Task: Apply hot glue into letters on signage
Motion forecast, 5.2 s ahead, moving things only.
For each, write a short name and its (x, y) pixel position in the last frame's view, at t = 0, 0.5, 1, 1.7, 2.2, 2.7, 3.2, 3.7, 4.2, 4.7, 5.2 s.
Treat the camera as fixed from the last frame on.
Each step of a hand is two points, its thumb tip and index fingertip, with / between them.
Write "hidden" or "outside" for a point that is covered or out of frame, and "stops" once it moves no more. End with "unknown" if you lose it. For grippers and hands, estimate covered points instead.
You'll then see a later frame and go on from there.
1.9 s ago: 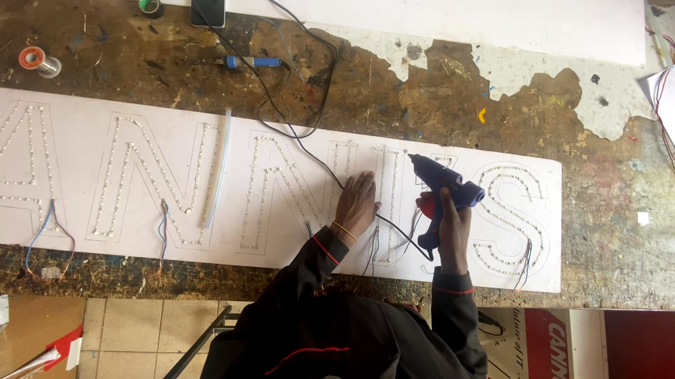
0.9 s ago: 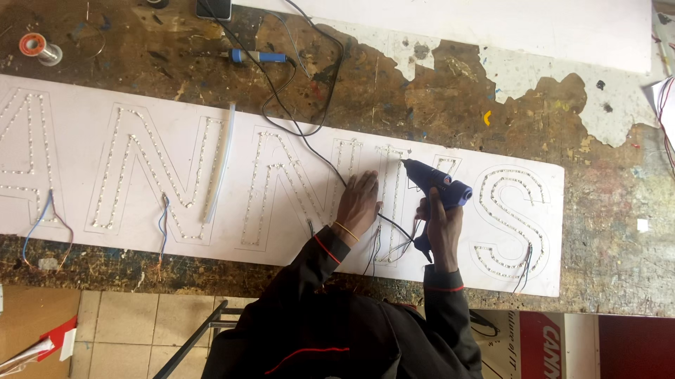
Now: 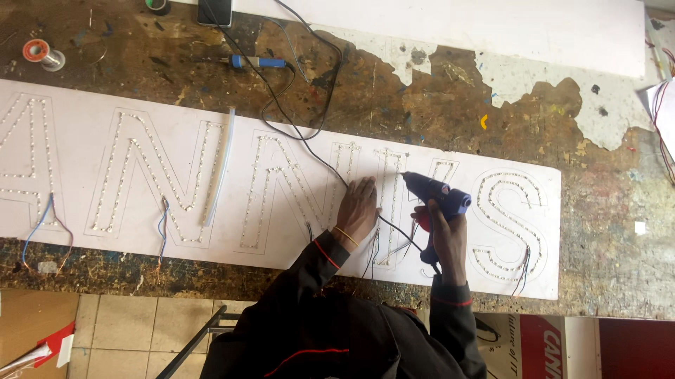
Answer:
blue hot glue gun: (436, 194) (424, 204) (423, 203) (424, 209) (426, 228) (418, 232) (419, 229) (424, 228) (430, 227) stops
left hand: (378, 209)/(375, 187) (371, 204)/(373, 188) (368, 205)/(373, 189) (370, 214)/(372, 192) (373, 239)/(364, 215) stops
right hand: (429, 202)/(426, 205) (418, 209)/(409, 224) (420, 211)/(416, 220) (413, 215)/(415, 220) (412, 238)/(409, 237) (410, 240)/(407, 250) (415, 237)/(415, 241) (417, 235)/(419, 235) (420, 235)/(424, 229) stops

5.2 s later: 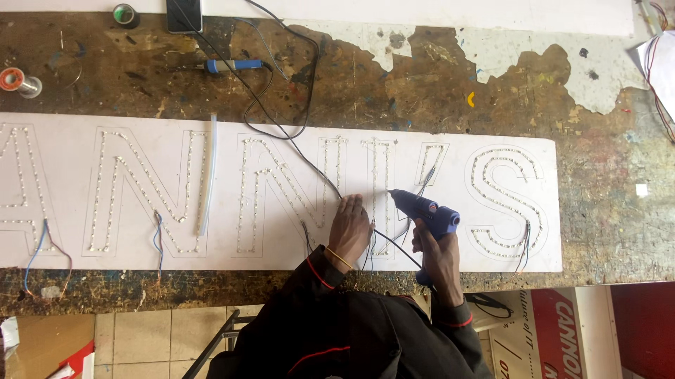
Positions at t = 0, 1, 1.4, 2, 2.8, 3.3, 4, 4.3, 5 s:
blue hot glue gun: (426, 213) (418, 242) stops
left hand: (373, 227)/(361, 211) (370, 241)/(359, 233) stops
right hand: (420, 223)/(419, 221) (415, 250)/(408, 257) (412, 249)/(411, 245) (414, 249)/(415, 243) stops

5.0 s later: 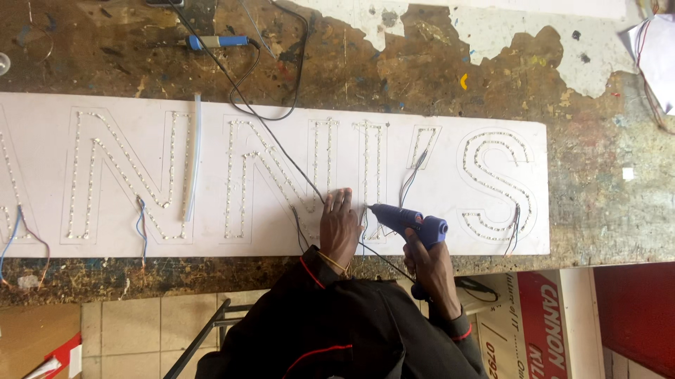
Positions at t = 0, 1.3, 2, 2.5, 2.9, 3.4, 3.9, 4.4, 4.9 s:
blue hot glue gun: (411, 223) (415, 227) (423, 221) (416, 219) (421, 218) (427, 219) (433, 230) (425, 236) (420, 242)
left hand: (360, 227)/(351, 218) (361, 228)/(352, 217) (356, 231)/(345, 215) (356, 231)/(344, 218) (356, 230)/(344, 220) (357, 230)/(345, 220) (368, 242)/(361, 244) (384, 267)/(380, 242) (380, 260)/(356, 248)
right hand: (410, 234)/(410, 228) (407, 236)/(401, 251) (415, 232)/(409, 237) (412, 229)/(411, 224) (415, 228)/(417, 221) (420, 229)/(420, 224) (428, 239)/(426, 230) (419, 246)/(416, 239) (416, 245)/(404, 257)

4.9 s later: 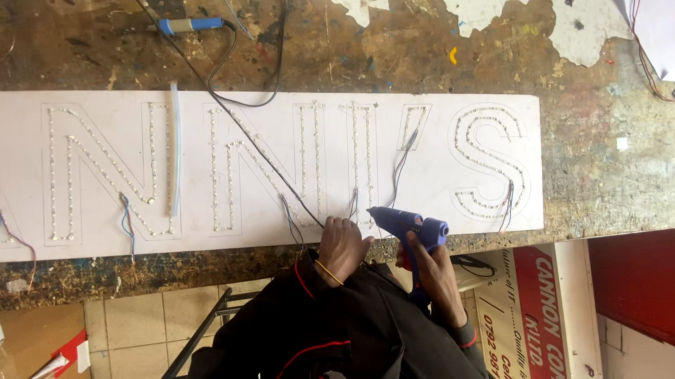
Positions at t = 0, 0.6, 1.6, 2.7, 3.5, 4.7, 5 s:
left hand: (374, 244)/(350, 234) (376, 244)/(349, 231) (374, 245)/(352, 234) (363, 242)/(353, 234) (360, 238)/(352, 233) (373, 242)/(351, 232) (374, 242)/(350, 231)
right hand: (407, 229)/(396, 241) (396, 230)/(391, 231) (400, 233)/(390, 255) (401, 239)/(405, 240) (409, 234)/(407, 236) (409, 227)/(408, 232) (409, 227)/(409, 231)

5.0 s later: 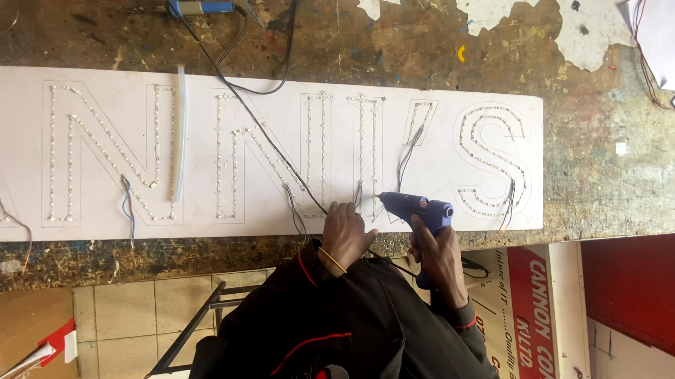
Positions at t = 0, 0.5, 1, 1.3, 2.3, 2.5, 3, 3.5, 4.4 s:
blue hot glue gun: (418, 210) (433, 188) (417, 172) (414, 169) (423, 202) (472, 184) (492, 158) (484, 155) (474, 140)
left hand: (376, 235)/(353, 224) (368, 231)/(353, 230) (361, 227)/(348, 235) (352, 222)/(336, 236) (309, 241)/(292, 235) (336, 248)/(329, 241) (391, 205)/(388, 199) (413, 185)/(404, 161) (403, 180)/(402, 174)
right hand: (414, 220)/(413, 224) (431, 203)/(423, 197) (410, 193)/(407, 182) (408, 195)/(402, 178) (412, 216)/(409, 206) (454, 205)/(457, 189) (478, 176)/(479, 173) (487, 161)/(476, 168) (474, 148)/(467, 158)

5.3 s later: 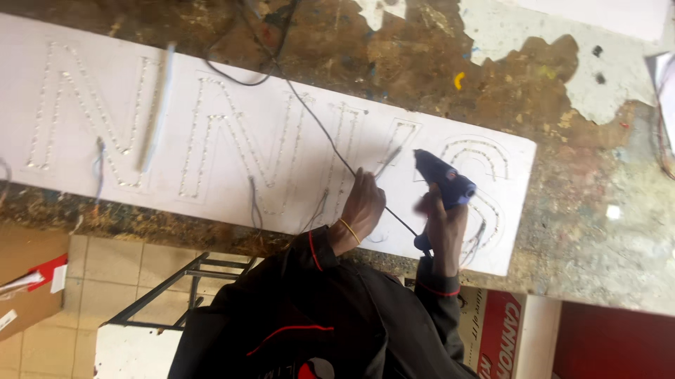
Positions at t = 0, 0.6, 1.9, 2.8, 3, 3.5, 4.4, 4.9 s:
blue hot glue gun: (444, 179) (371, 178) (90, 80) (187, 81) (192, 79) (229, 98) (248, 142) (249, 156)
translucent glue stick: (160, 106) (160, 106) (160, 106) (160, 106) (176, 194) (281, 230) (354, 156) (349, 195)
left hand: (374, 204)/(372, 193) (349, 197)/(361, 173) (63, 59)/(117, 100) (167, 72)/(204, 90) (180, 91)/(196, 102) (228, 120)/(236, 117) (267, 171)/(266, 140) (269, 189)/(262, 165)
right hand: (431, 188)/(420, 201) (352, 199)/(349, 193) (106, 192)/(104, 184) (151, 188)/(157, 183) (162, 207)/(155, 200) (337, 236)/(334, 260) (379, 197)/(374, 199) (374, 206)/(364, 203)

